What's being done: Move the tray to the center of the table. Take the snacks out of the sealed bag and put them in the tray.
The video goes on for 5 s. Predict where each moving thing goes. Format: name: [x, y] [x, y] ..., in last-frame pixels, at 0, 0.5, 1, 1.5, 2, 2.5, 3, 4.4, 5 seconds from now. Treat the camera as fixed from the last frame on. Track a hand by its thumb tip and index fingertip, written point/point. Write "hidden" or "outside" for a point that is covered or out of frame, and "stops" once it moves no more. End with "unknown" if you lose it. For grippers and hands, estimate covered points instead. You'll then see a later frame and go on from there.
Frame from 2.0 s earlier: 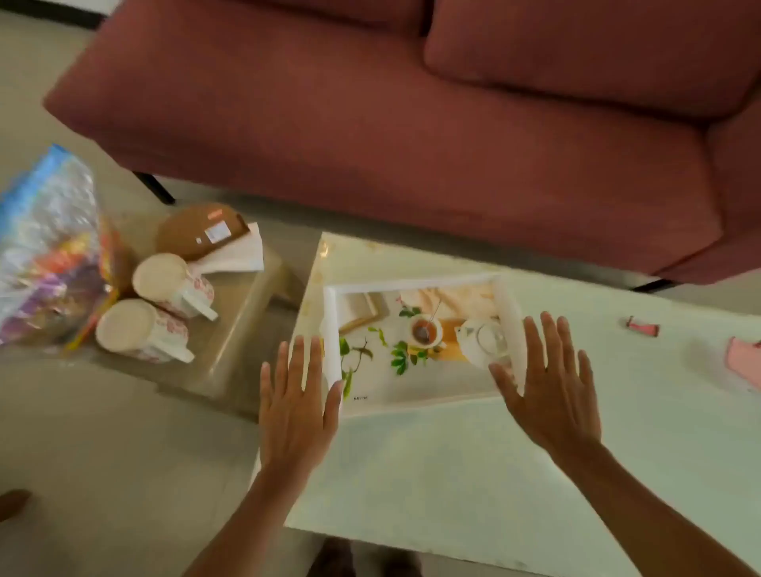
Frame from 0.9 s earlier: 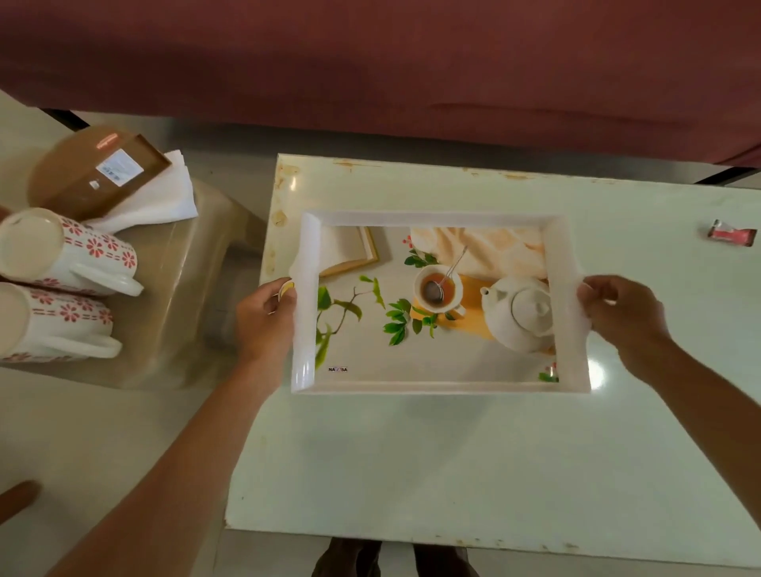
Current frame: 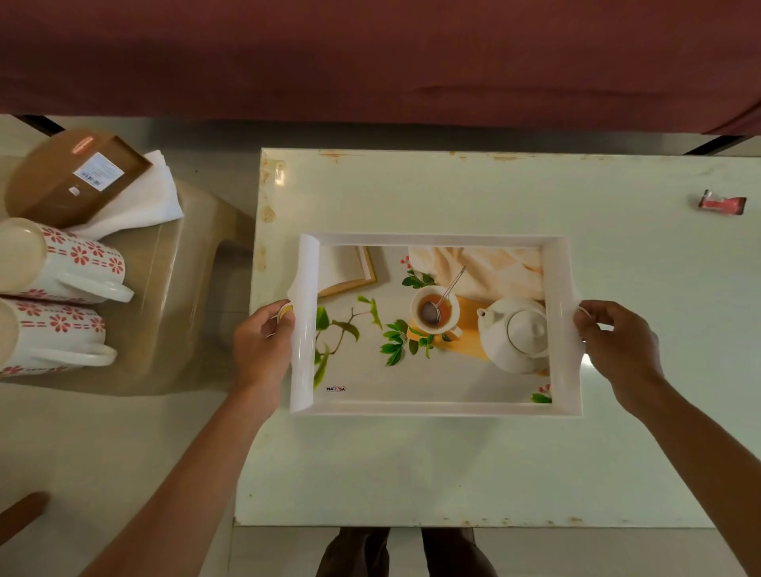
white printed serving tray: [435, 325] [438, 324] [447, 310] stops
clear zip bag with blue seal: outside outside outside outside outside hidden [399, 382] [460, 376] [468, 369]
left hand: [287, 310]/[287, 301] [286, 307]/[286, 297] [154, 414]/[157, 391] outside outside unknown
right hand: [582, 311]/[576, 308] [580, 308]/[581, 301] [510, 355]/[510, 318] [186, 395]/[169, 355] outside unknown

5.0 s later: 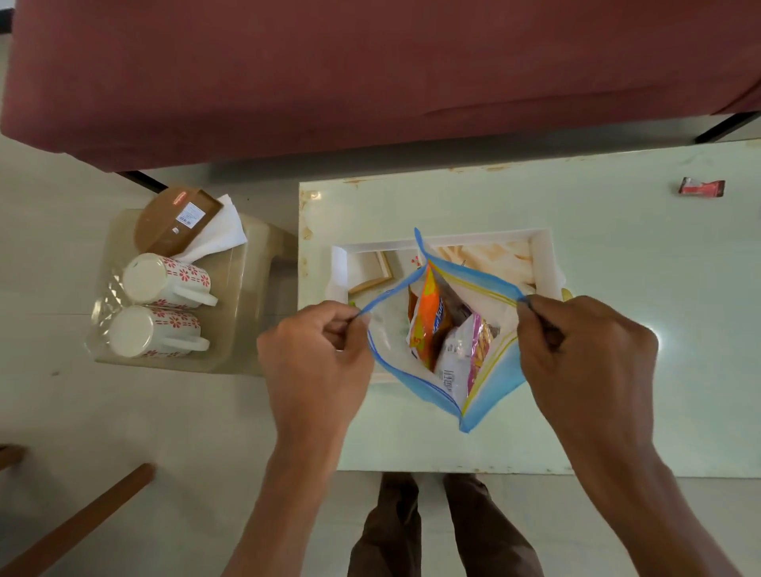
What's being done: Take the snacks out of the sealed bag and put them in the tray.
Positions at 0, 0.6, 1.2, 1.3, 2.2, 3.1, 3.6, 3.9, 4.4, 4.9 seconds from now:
clear zip bag with blue seal: [442, 333] [442, 332] [399, 483] [398, 490] [625, 566] [573, 534] [494, 448] [476, 364] [437, 429] [437, 407]
pink snack packet: [464, 355] [429, 362] [381, 459] [379, 471] outside [477, 390] [389, 313] [728, 143] [563, 245] [548, 248]
orange Kurkure snack packet: hidden hidden hidden hidden hidden hidden hidden [444, 358] [462, 405] [425, 399]
orange Kurkure snack packet: hidden hidden hidden hidden hidden hidden hidden [403, 323] [406, 366] [394, 374]
orange Kurkure snack packet: hidden hidden hidden hidden hidden hidden hidden [489, 396] [465, 429] [453, 426]
orange Kurkure snack packet: hidden hidden hidden hidden hidden hidden hidden [430, 294] [447, 341] [427, 341]
left hand: [360, 314]/[364, 316] [348, 310]/[344, 306] [316, 387]/[304, 386] [317, 402]/[303, 402] [508, 459]/[607, 475] [455, 387]/[474, 446] [385, 338]/[422, 334] [417, 373]/[389, 338] [393, 450]/[362, 366] [369, 435]/[355, 354]
right hand: [538, 311]/[538, 336] [536, 324]/[538, 302] [439, 447]/[375, 425] [435, 479]/[375, 443] outside [575, 297]/[548, 265] [429, 340]/[420, 311] outside/[743, 136] [565, 234]/[575, 221] [573, 212]/[596, 194]

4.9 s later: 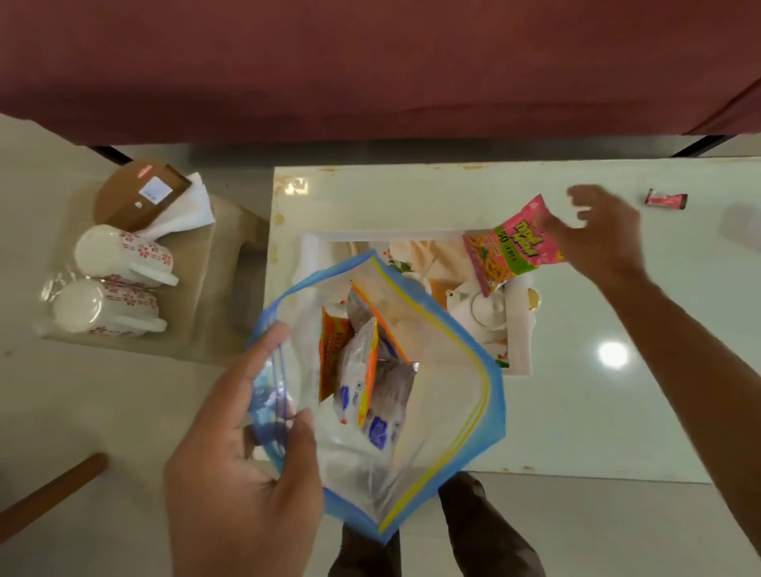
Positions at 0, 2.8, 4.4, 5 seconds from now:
clear zip bag with blue seal: [380, 390] [358, 328] hidden [340, 306]
orange Kurkure snack packet: [357, 374] [502, 329] stops
orange Kurkure snack packet: [334, 351] [313, 316] [488, 229] [480, 243]
orange Kurkure snack packet: [390, 407] [348, 360] hidden [320, 332]
orange Kurkure snack packet: [371, 319] [347, 284] hidden [317, 267]
left hand: [304, 414]/[292, 327] [310, 358]/[282, 277] unknown
right hand: [539, 210]/[562, 195] [523, 229]/[526, 221] [494, 214]/[500, 214] [506, 198]/[516, 189]

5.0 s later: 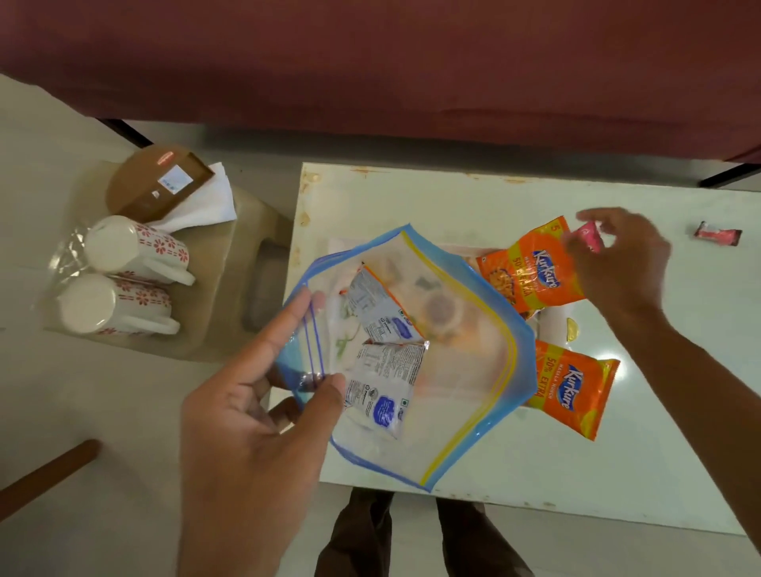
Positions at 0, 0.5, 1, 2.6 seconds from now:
clear zip bag with blue seal: [407, 355] [436, 381] [442, 453] [378, 387]
orange Kurkure snack packet: [383, 384] [387, 419] hidden [520, 371]
orange Kurkure snack packet: [383, 307] [395, 312] [395, 334] [360, 336]
left hand: [338, 385]/[316, 299] [376, 412]/[352, 320] [372, 438]/[356, 357] [303, 405]/[282, 331]
right hand: [568, 227]/[578, 216] [414, 408]/[370, 390] [393, 413]/[378, 415] [574, 374]/[585, 356]

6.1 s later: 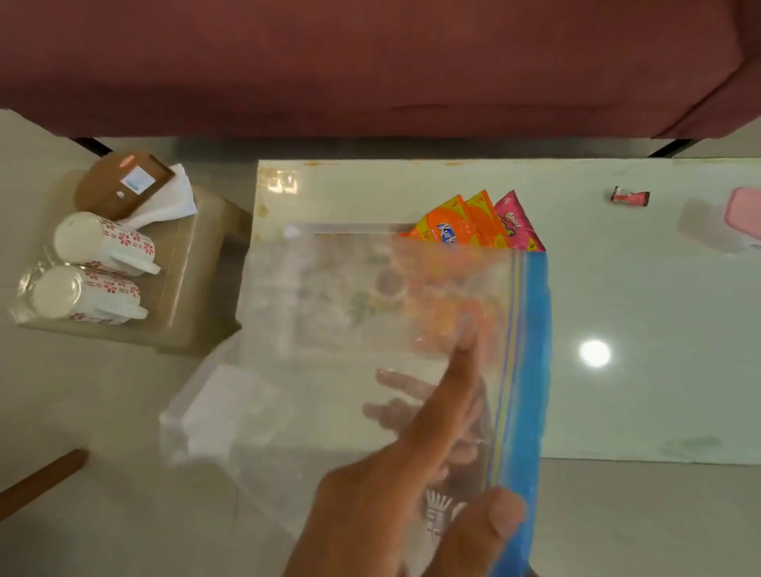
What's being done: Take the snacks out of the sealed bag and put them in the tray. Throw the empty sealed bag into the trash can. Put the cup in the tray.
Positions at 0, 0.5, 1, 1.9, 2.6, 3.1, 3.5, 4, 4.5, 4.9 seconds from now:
clear zip bag with blue seal: hidden [594, 413] [731, 415] outside outside outside outside hidden hidden hidden

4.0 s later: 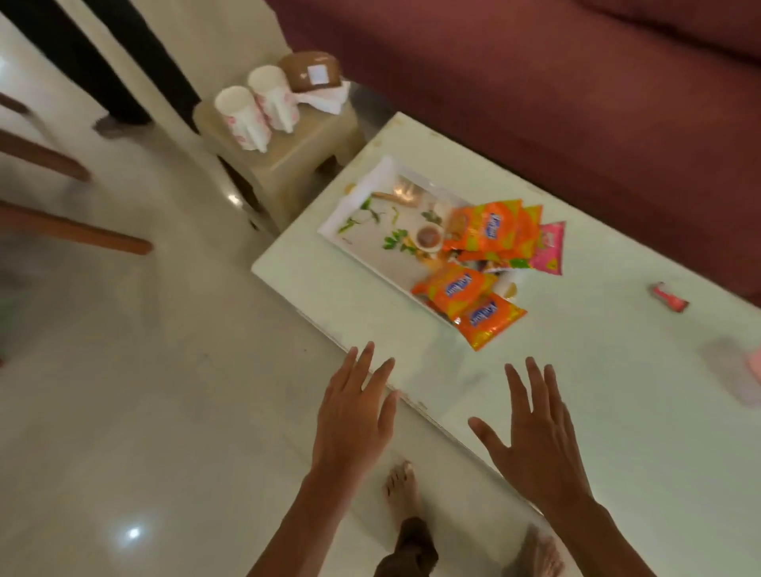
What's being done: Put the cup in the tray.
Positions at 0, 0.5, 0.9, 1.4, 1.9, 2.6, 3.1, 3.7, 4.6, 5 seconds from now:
white mug with red flowers: [275, 98] [275, 98] [275, 98] [275, 98] [280, 93] [343, 148] [401, 192] [429, 212] [438, 216] [438, 216]
left hand: [390, 392]/[387, 363] [302, 308]/[296, 286] [244, 197]/[247, 194] [234, 51]/[241, 49] [264, 70]/[269, 75] [329, 109]/[348, 116] [391, 171]/[394, 175] [415, 185]/[424, 189] [237, 68]/[248, 68] [217, 92]/[231, 102]
right hand: [473, 415]/[511, 367] [352, 295]/[375, 252] [320, 235]/[342, 203] [264, 105]/[291, 72] [255, 100]/[283, 72] [338, 162]/[332, 101] [400, 174]/[407, 166] [437, 204]/[444, 199] [345, 141]/[354, 138] [228, 100]/[257, 97]

